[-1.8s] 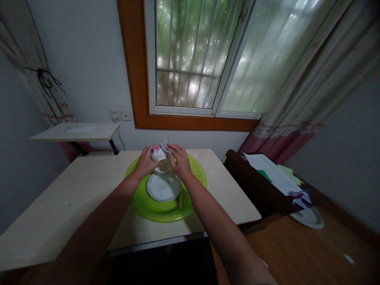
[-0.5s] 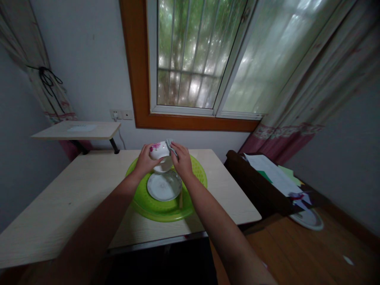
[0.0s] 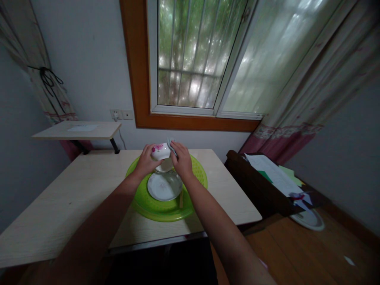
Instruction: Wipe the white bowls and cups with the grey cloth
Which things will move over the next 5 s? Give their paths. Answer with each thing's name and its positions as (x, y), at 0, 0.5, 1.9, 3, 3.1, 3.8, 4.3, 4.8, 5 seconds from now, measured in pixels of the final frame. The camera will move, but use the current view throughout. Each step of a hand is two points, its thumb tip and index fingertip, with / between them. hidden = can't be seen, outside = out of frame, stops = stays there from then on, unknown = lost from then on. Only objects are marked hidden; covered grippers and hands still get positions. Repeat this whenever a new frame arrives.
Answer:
grey cloth: (171, 146) (176, 149) (175, 148) (175, 146) (175, 147) (162, 148) (176, 154) (163, 147) (165, 145)
left hand: (162, 159)/(158, 147) (161, 157)/(154, 145) (161, 158)/(155, 145) (161, 158)/(155, 146) (161, 157)/(153, 145) (160, 157)/(154, 145) (161, 158)/(154, 145) (160, 157)/(153, 145) (157, 153)/(148, 142)
right hand: (173, 153)/(169, 144) (175, 151)/(173, 144) (176, 151)/(173, 144) (175, 151)/(172, 143) (175, 150)/(173, 143) (165, 158)/(160, 148) (175, 151)/(172, 146) (167, 156)/(162, 146) (168, 155)/(163, 146)

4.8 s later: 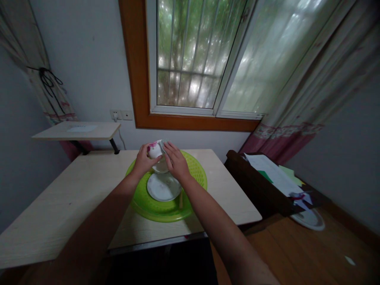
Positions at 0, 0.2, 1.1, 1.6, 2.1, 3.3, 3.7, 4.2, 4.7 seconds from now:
white bowl with pink flowers: (157, 150) (156, 147) (160, 150) (159, 151) (158, 147) (158, 153) (155, 156) (156, 160) (153, 163)
grey cloth: (163, 147) (165, 146) (171, 148) (169, 147) (173, 157) (173, 160) (171, 162) (174, 153) (157, 162)
left hand: (160, 157)/(153, 145) (157, 153)/(147, 142) (161, 158)/(154, 145) (162, 159)/(155, 146) (157, 153)/(147, 142) (151, 149)/(150, 143) (142, 146)/(147, 147) (144, 149)/(147, 151) (145, 150)/(147, 152)
right hand: (167, 156)/(162, 146) (168, 155)/(163, 146) (173, 152)/(169, 143) (171, 153)/(167, 144) (174, 152)/(169, 148) (165, 157)/(166, 150) (164, 159)/(162, 153) (174, 154)/(170, 148) (160, 170)/(153, 166)

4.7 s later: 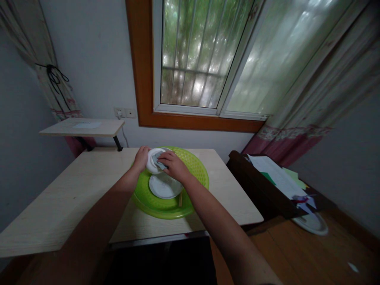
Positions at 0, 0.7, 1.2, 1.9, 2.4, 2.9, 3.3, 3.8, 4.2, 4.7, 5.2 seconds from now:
white bowl with pink flowers: (156, 161) (155, 161) (155, 161) (154, 161) (156, 161) (159, 161) (160, 162) (167, 162) (169, 161) (164, 158) (159, 155)
grey cloth: (159, 160) (157, 162) (158, 162) (154, 159) (163, 163) (179, 153) (176, 162) (180, 159) (183, 157) (178, 158) (169, 151)
right hand: (162, 168)/(155, 164) (159, 172)/(153, 166) (162, 171)/(159, 168) (159, 169)/(153, 164) (163, 166)/(163, 165) (184, 149)/(181, 151) (171, 152)/(169, 153) (175, 148)/(174, 152) (178, 147)/(179, 151) (178, 148)/(175, 150) (167, 156)/(165, 153)

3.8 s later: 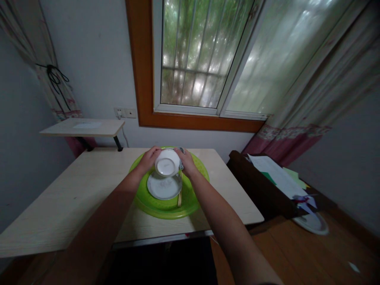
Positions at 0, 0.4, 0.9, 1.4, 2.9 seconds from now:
white bowl with pink flowers: (167, 162) (170, 161) (165, 158) (159, 155) (154, 150)
grey cloth: (181, 159) (184, 157) (179, 158) (169, 152) (166, 152)
left hand: (161, 151)/(162, 152) (167, 160)/(166, 149) (161, 152)/(161, 146) (159, 150)/(157, 144) (151, 144)/(148, 140)
right hand: (176, 149)/(175, 153) (178, 147)/(179, 151) (178, 148)/(176, 151) (168, 157)/(166, 153) (165, 157)/(165, 146)

